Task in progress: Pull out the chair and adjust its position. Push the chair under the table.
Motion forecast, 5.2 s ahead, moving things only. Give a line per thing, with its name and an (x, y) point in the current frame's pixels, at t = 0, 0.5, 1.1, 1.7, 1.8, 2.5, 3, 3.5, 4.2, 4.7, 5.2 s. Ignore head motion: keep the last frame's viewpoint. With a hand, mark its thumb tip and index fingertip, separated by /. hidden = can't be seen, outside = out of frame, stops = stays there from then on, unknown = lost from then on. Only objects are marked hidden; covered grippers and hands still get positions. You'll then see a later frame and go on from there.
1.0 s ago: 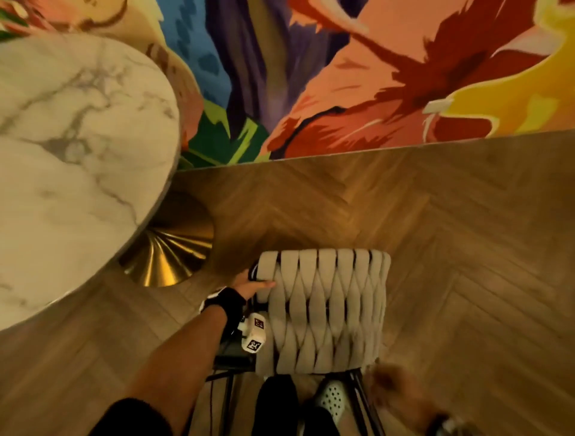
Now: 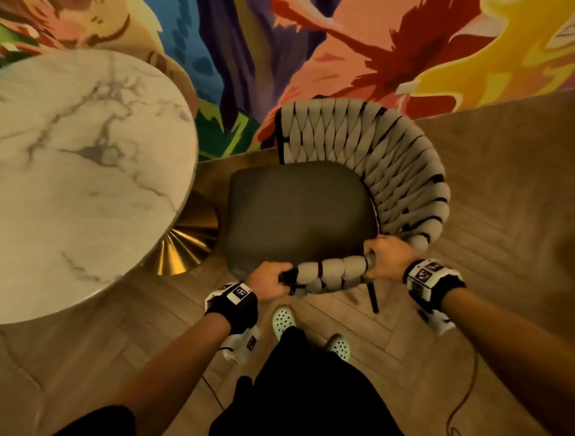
gray chair with woven backrest: (337, 202) (369, 257) (369, 250) (312, 179) (301, 168) (275, 138) (266, 124) (267, 129) (261, 140) (260, 142) (271, 151)
left hand: (290, 286)/(292, 279) (258, 379)/(259, 385) (233, 416)/(243, 424) (207, 325)/(214, 327) (205, 310)/(212, 312) (220, 248)/(228, 249) (253, 216)/(237, 212) (248, 223)/(234, 212) (222, 298)/(228, 298) (197, 350)/(204, 348) (257, 243)/(239, 227)
right hand: (364, 277)/(367, 259) (374, 365)/(373, 353) (438, 273)/(440, 273) (371, 198)/(377, 195) (363, 186)/(367, 183) (338, 107)/(349, 112) (322, 100)/(325, 86) (326, 113)/(332, 100) (302, 199)/(303, 208) (277, 223)/(274, 202) (312, 206)/(315, 195)

